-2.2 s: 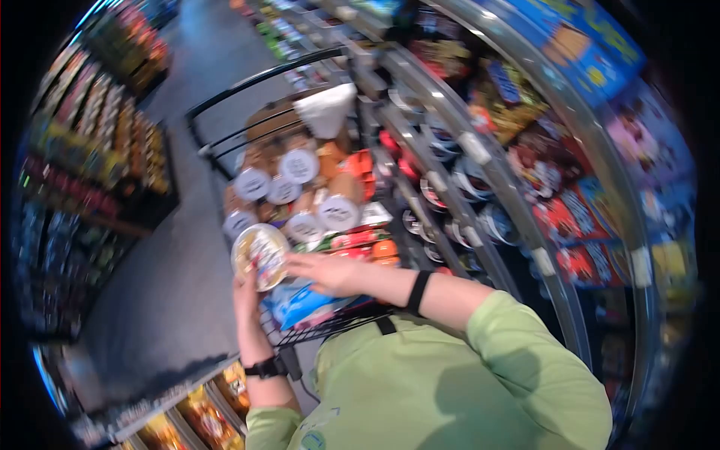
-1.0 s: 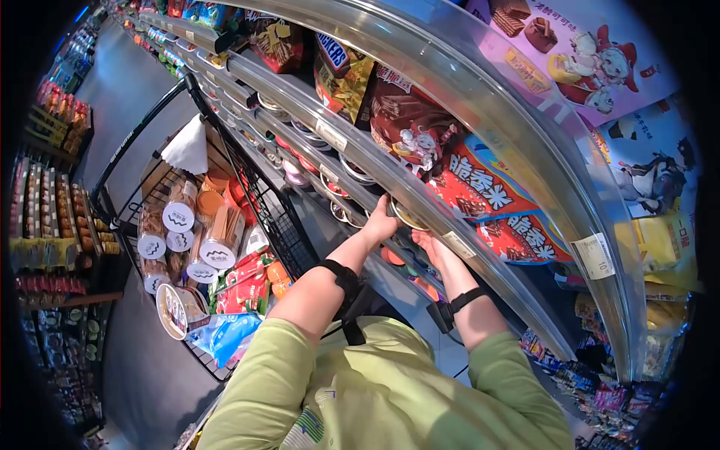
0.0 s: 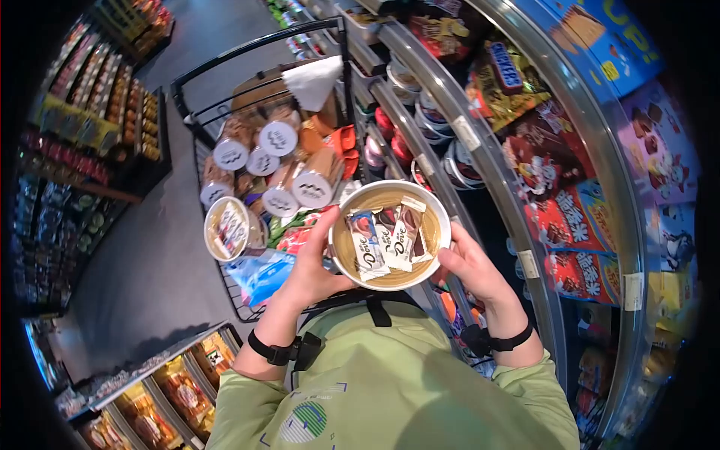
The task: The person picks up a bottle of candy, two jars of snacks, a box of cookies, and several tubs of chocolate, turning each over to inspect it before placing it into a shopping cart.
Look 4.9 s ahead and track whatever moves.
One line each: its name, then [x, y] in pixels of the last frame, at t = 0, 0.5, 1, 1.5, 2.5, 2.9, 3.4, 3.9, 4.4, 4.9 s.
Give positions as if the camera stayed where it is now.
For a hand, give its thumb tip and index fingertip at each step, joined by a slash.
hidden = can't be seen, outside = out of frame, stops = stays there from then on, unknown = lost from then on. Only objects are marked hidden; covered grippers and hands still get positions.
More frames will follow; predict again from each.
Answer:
Dove chocolate tub with pink base: [389, 235] [298, 268] [306, 257] [314, 253] [317, 253] [317, 251] [313, 253] [290, 248] [277, 241] [264, 231]
left hand: [365, 280]/[334, 208] [305, 295]/[266, 224] [282, 269]/[275, 242] [281, 251]/[286, 241] [280, 269]/[286, 254] [281, 269]/[287, 254] [281, 270]/[286, 256] [291, 291]/[272, 225] [274, 260]/[269, 230] [217, 253]/[212, 255]
right hand: [437, 253]/[430, 231] [356, 266]/[358, 227] [373, 213]/[341, 237] [379, 218]/[353, 250] [378, 212]/[360, 259] [378, 212]/[358, 259] [377, 213]/[358, 261] [353, 253]/[359, 227] [352, 261]/[350, 233] [328, 238]/[337, 219]

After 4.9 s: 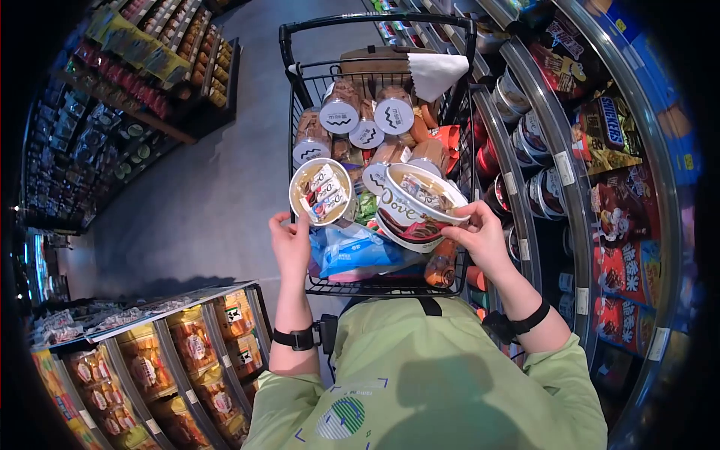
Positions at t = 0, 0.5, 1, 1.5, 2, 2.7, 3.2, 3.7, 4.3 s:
white Dove chocolate tub: [322, 191] [316, 196] [316, 193] [301, 172] stops
Dove chocolate tub with pink base: [419, 207] [373, 146] [349, 141] [315, 128] stops
Dove chocolate tub with red base: [552, 192] [552, 192] [552, 192] [552, 192] [552, 192] [552, 192] [552, 192] [549, 202] [548, 216]
black wire shopping cart: [379, 163] [379, 163] [379, 163] [379, 163] [390, 152] [368, 127] [346, 122] [324, 135] [324, 135]
left hand: [306, 214]/[295, 215] [309, 214]/[315, 216] [320, 218]/[309, 214] [452, 238]/[464, 212] [449, 250]/[461, 237] [441, 198]/[446, 188] [425, 170]/[435, 163] [513, 197]/[517, 184] [533, 195]/[527, 189]
right hand: [444, 230]/[456, 214] [385, 177]/[396, 156] [385, 200]/[389, 158] [487, 252]/[489, 238] [444, 272]/[454, 256] [435, 230]/[443, 220] [539, 231]/[543, 230] [559, 225]/[548, 221] [555, 238]/[551, 231]

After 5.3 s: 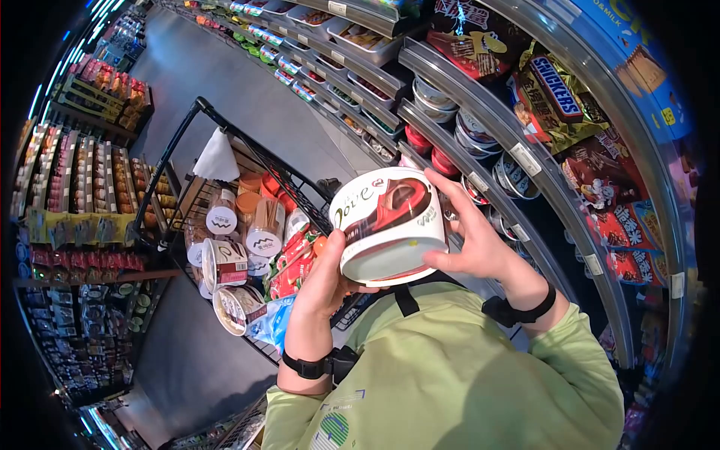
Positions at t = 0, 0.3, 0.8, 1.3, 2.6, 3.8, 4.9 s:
Dove chocolate tub with red base: [389, 226] [401, 225] [427, 267] [384, 225] [248, 294] [277, 302] [277, 302]
Dove chocolate tub with red base: [516, 177] [516, 177] [516, 177] [516, 177] [516, 177] [516, 177] [529, 206]
left hand: [332, 230]/[365, 227] [355, 257]/[351, 233] [408, 279]/[391, 215] [355, 246]/[339, 214] [248, 322]/[258, 312] [350, 237]/[342, 219] [523, 189]/[519, 177]
right hand: [425, 264]/[429, 173] [443, 229]/[437, 178] [420, 250]/[400, 190] [429, 251]/[425, 177] [289, 303]/[259, 303] [481, 216]/[475, 213] [547, 199]/[537, 197]

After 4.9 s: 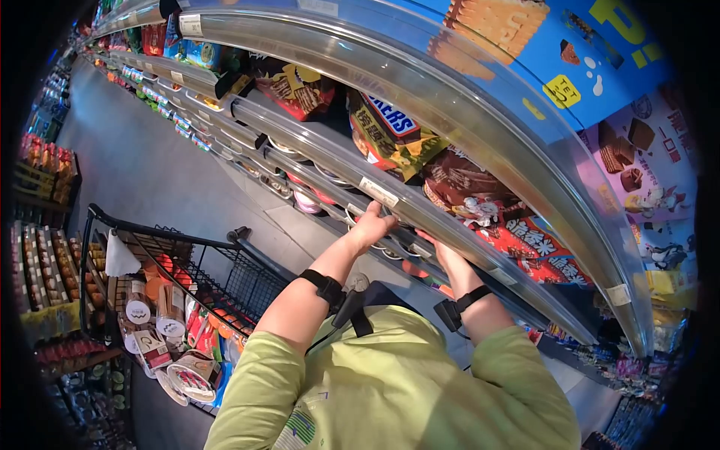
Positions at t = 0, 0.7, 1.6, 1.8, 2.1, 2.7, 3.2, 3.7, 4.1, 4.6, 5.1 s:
Dove chocolate tub with red base: [406, 234] [315, 297] [218, 342] [213, 343] [212, 329] [230, 311] [199, 354] [203, 361] [196, 352] [201, 359] [211, 356]
black wire shopping cart: [178, 313] [178, 313] [178, 313] [178, 313] [173, 314] [175, 316] [178, 305] [182, 299] [178, 310] [170, 320] [170, 320]
left hand: [396, 217]/[391, 202] [304, 329]/[281, 279] [187, 332]/[224, 329] [185, 335]/[218, 329] [215, 319]/[218, 318] [244, 327]/[219, 314] [271, 319]/[239, 303] [283, 325]/[261, 301] [278, 371]/[268, 353] [200, 381]/[179, 364] [216, 370]/[197, 348]
right hand: [433, 214]/[425, 212] [361, 274]/[347, 256] [242, 337]/[243, 291] [237, 337]/[240, 291] [236, 314]/[247, 282] [257, 291]/[266, 266] [225, 339]/[240, 300] [235, 347]/[250, 305] [231, 343]/[238, 290] [253, 362]/[223, 351] [260, 366]/[238, 359]

